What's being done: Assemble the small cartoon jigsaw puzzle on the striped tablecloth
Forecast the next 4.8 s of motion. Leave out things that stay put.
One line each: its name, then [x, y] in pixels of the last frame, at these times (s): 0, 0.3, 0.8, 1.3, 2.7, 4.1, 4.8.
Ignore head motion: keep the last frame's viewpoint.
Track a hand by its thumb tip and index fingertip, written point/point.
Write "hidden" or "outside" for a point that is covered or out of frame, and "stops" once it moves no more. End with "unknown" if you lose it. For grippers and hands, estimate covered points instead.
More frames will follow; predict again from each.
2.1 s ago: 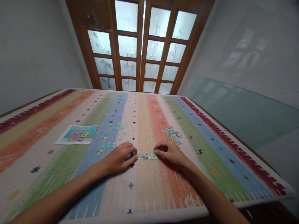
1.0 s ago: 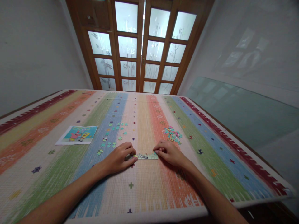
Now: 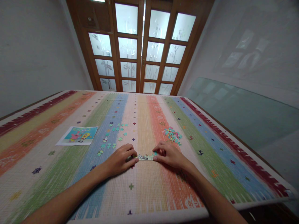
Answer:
turquoise puzzle piece: [105, 139] [105, 139] hidden hidden [105, 136] [126, 153] [127, 153]
left hand: [138, 159]/[136, 161] [134, 153]/[134, 153] [119, 140]/[118, 140] [120, 140]/[119, 140] [106, 135]/[108, 134] [126, 153]/[125, 154] [127, 153]/[126, 156]

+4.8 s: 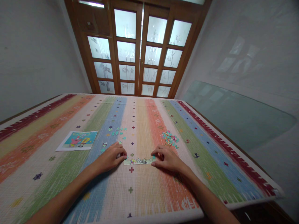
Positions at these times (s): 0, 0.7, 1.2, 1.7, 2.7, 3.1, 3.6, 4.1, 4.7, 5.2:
left hand: [127, 157]/[125, 160] [127, 157]/[125, 162] [129, 167]/[122, 164] [128, 167]/[123, 163] [129, 167]/[122, 164] [129, 167]/[122, 163] [110, 137]/[111, 137] [112, 134]/[113, 133] stops
right hand: [153, 164]/[152, 157] [153, 164]/[151, 158] [152, 164]/[151, 158] [152, 167]/[150, 161] [152, 167]/[150, 161] [151, 167]/[150, 160] [155, 152]/[153, 154] [155, 148]/[152, 150] [154, 145]/[152, 146] [155, 146]/[153, 147]

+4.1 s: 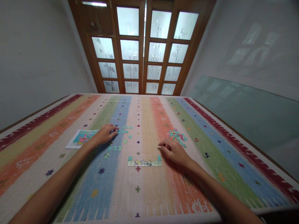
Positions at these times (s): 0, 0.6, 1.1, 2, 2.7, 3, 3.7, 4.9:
turquoise puzzle piece: hidden [117, 133] [117, 134] [129, 152] [131, 154] stops
left hand: [118, 133]/[118, 132] [117, 134]/[119, 133] [118, 135]/[118, 134] [130, 149]/[130, 150] [132, 152]/[131, 154] [131, 153]/[131, 154] [133, 155]/[130, 154] [125, 133]/[127, 132]

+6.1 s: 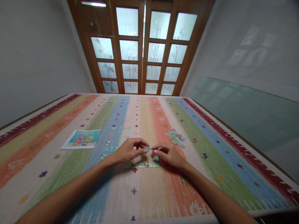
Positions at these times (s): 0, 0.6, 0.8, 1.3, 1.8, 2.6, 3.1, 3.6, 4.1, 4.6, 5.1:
turquoise puzzle piece: [148, 149] [156, 150] [156, 151] [155, 154] stops
left hand: [148, 151]/[148, 149] [139, 154]/[141, 156] [131, 161]/[132, 159] [128, 167]/[129, 159] [128, 167]/[129, 158] [127, 168]/[128, 155] [127, 168]/[128, 156] [129, 165]/[125, 165] [129, 166]/[125, 166] [129, 166]/[127, 164] [129, 167]/[127, 164]
right hand: [153, 152]/[151, 152] [156, 151]/[158, 152] [157, 152]/[156, 151] [157, 153]/[154, 155] [157, 154]/[155, 155] [159, 166]/[157, 156] [159, 164]/[158, 158] [158, 165]/[159, 163] [159, 165]/[158, 161] [159, 163]/[158, 162] [160, 169]/[159, 159]

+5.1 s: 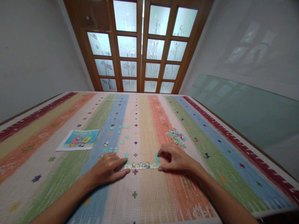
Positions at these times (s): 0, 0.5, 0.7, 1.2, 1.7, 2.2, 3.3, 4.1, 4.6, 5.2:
left hand: [129, 169]/[127, 165] [129, 169]/[128, 164] [128, 169]/[128, 163] [129, 170]/[130, 165] [128, 171]/[130, 165] [129, 171]/[130, 168] [102, 152]/[103, 151] [102, 152]/[103, 152] [103, 149]/[100, 152] [106, 144]/[106, 142]

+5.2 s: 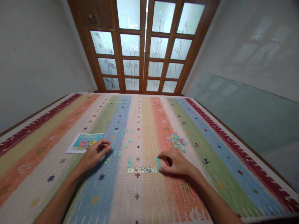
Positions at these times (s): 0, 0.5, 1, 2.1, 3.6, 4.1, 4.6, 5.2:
turquoise puzzle piece: [113, 149] [128, 155] stops
left hand: [111, 148]/[111, 146] [126, 153]/[127, 154] [130, 154]/[130, 156] [131, 154]/[132, 157] [130, 162]/[131, 156] [129, 159]/[131, 157] [128, 161]/[130, 157] [122, 142]/[123, 139]

